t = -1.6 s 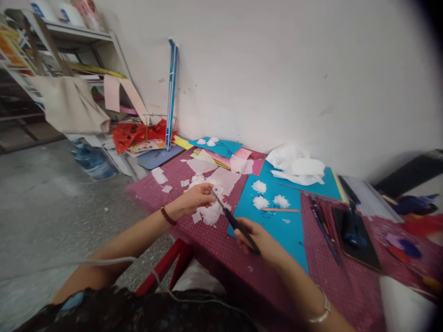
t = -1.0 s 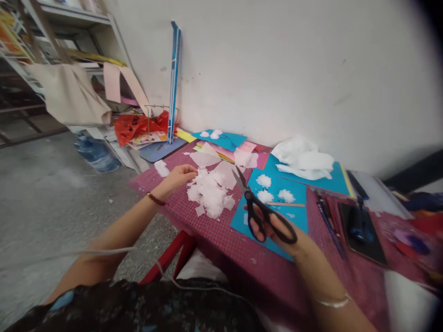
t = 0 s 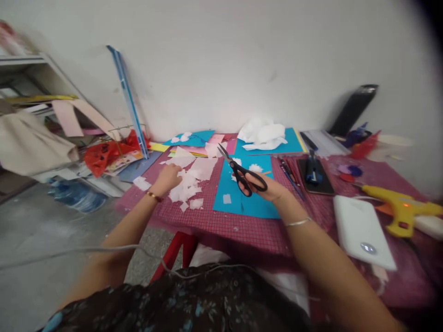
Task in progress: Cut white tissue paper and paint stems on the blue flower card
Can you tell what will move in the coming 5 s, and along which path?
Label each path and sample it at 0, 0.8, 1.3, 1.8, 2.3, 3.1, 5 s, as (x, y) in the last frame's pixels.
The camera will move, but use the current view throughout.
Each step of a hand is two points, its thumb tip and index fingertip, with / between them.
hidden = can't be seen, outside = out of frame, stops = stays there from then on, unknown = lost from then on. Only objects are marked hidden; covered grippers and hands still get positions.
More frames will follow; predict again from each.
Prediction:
black-handled scissors: (237, 171) (239, 174) (238, 180) (233, 186) (210, 203) (223, 214) (230, 218)
white tissue paper strip: (142, 184) (142, 184) (142, 184) (136, 181) (160, 186) (172, 215) hidden
left hand: (196, 175)/(198, 171) (222, 191)/(225, 191) unknown
right hand: (260, 174)/(250, 177) (258, 173)/(252, 176) (252, 180)/(248, 180) (248, 183)/(244, 184) (228, 208)/(218, 198) (231, 221)/(229, 205) (238, 222)/(233, 207)

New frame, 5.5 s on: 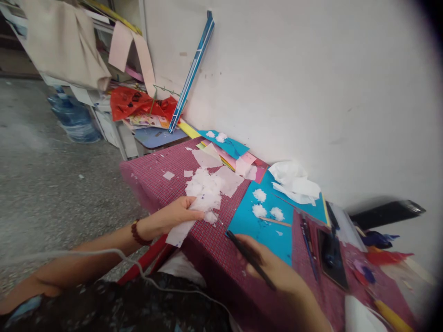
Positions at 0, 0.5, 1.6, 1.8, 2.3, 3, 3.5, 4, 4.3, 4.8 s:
black-handled scissors: (242, 251) (231, 233) (236, 229) (236, 227) (238, 220) (234, 228) (238, 222) (238, 227) (239, 224) (239, 217)
white tissue paper strip: (181, 230) (189, 223) (209, 196) (212, 197) (211, 193) (207, 207) (212, 195) (210, 191) (213, 193) (220, 198)
left hand: (223, 218)/(223, 213) (225, 214)/(223, 213) (221, 208)/(229, 201) (223, 210)/(233, 203) (224, 204)/(229, 198) (231, 209)/(229, 210) (230, 199)/(222, 198) (227, 194)/(221, 192) (224, 198)/(232, 197) (229, 204)/(234, 204)
right hand: (257, 267)/(244, 239) (245, 244)/(236, 229) (264, 248)/(250, 246) (264, 244)/(249, 243) (261, 236)/(247, 233) (254, 245)/(241, 233) (255, 233)/(245, 224) (256, 241)/(245, 232) (264, 239)/(251, 240) (263, 230)/(253, 234)

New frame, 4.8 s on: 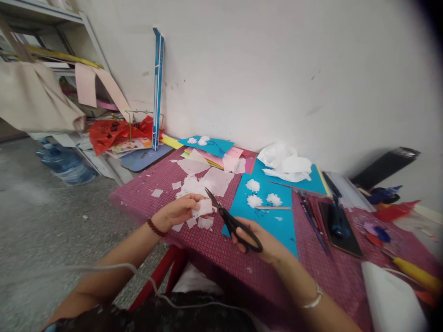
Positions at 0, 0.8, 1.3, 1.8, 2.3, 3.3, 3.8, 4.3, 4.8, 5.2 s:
black-handled scissors: (228, 219) (228, 229) (238, 230) (262, 246) (270, 250) stops
white tissue paper strip: (204, 207) (202, 205) (194, 200) (189, 220) (223, 236) hidden hidden hidden hidden hidden
left hand: (214, 209)/(220, 208) (218, 206)/(210, 206) (214, 203)/(208, 201) (210, 218)/(204, 216) (244, 227)/(235, 232) (188, 195)/(183, 201) (199, 191)/(199, 187) (219, 204)/(220, 202) (221, 205)/(220, 210) (202, 193)/(203, 197)
right hand: (250, 227)/(247, 233) (243, 239)/(237, 233) (251, 242)/(244, 221) (291, 264)/(287, 242) (243, 244)/(241, 236) (250, 203)/(253, 209) (233, 211)/(229, 203) (237, 206)/(231, 206) (232, 210)/(232, 209) (229, 216)/(231, 223)

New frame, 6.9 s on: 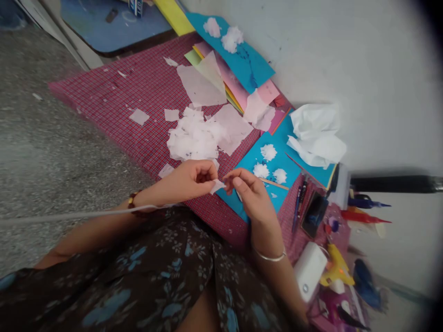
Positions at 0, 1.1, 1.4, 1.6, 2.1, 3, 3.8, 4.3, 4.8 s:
left hand: (231, 183)/(228, 183) (235, 178)/(236, 176) (238, 180)/(233, 184) (241, 191)/(233, 189) (237, 189)/(229, 191) (238, 183)/(233, 194) (218, 162)/(215, 171) (207, 148)/(214, 131) (199, 154)/(203, 151)
right hand: (245, 177)/(238, 181) (244, 181)/(245, 189) (245, 183)/(245, 191) (241, 184)/(242, 193) (244, 184)/(244, 185) (236, 188)/(232, 191) (253, 172)/(251, 178) (230, 181)/(225, 173) (236, 173)/(235, 177)

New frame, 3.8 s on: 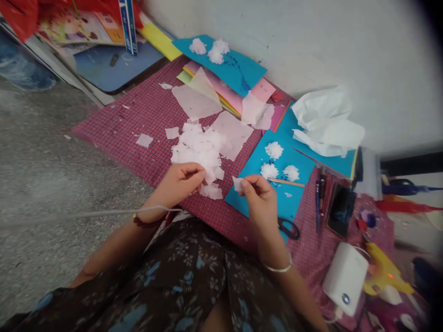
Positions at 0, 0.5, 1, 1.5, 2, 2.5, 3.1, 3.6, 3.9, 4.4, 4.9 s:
left hand: (220, 173)/(219, 182) (208, 161)/(213, 144) (202, 169)/(207, 164) (189, 177)/(194, 174) (226, 172)/(229, 168) (230, 160)/(227, 153) (229, 159)/(225, 165) (235, 171)/(238, 172) (228, 164)/(232, 166) (232, 170)/(238, 155) (232, 167)/(238, 167)
right hand: (258, 178)/(257, 184) (237, 189)/(231, 182) (241, 181)/(242, 184) (234, 172)/(235, 174) (238, 171)/(236, 170) (244, 170)/(239, 168) (242, 171)/(236, 165) (245, 167)/(236, 173) (248, 165)/(241, 169) (246, 166)/(238, 176) (239, 172)/(235, 182)

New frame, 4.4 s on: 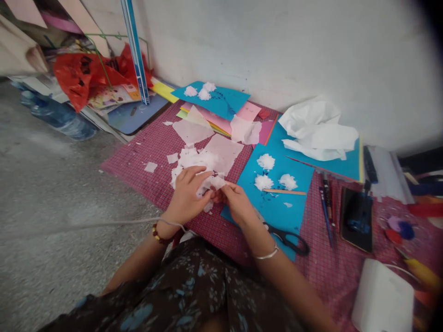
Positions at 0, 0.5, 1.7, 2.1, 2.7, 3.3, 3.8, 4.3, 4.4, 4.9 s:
torn white tissue paper sheet: (193, 127) (193, 127) (193, 127) (193, 127) (193, 127) (194, 129) (145, 90) (185, 111) (189, 111) (195, 112)
left hand: (222, 186)/(225, 172) (219, 182)/(226, 182) (203, 144)/(206, 151) unknown
right hand: (232, 180)/(228, 190) (227, 187)/(226, 197) (235, 189)/(226, 180) (229, 191)/(221, 185) stops

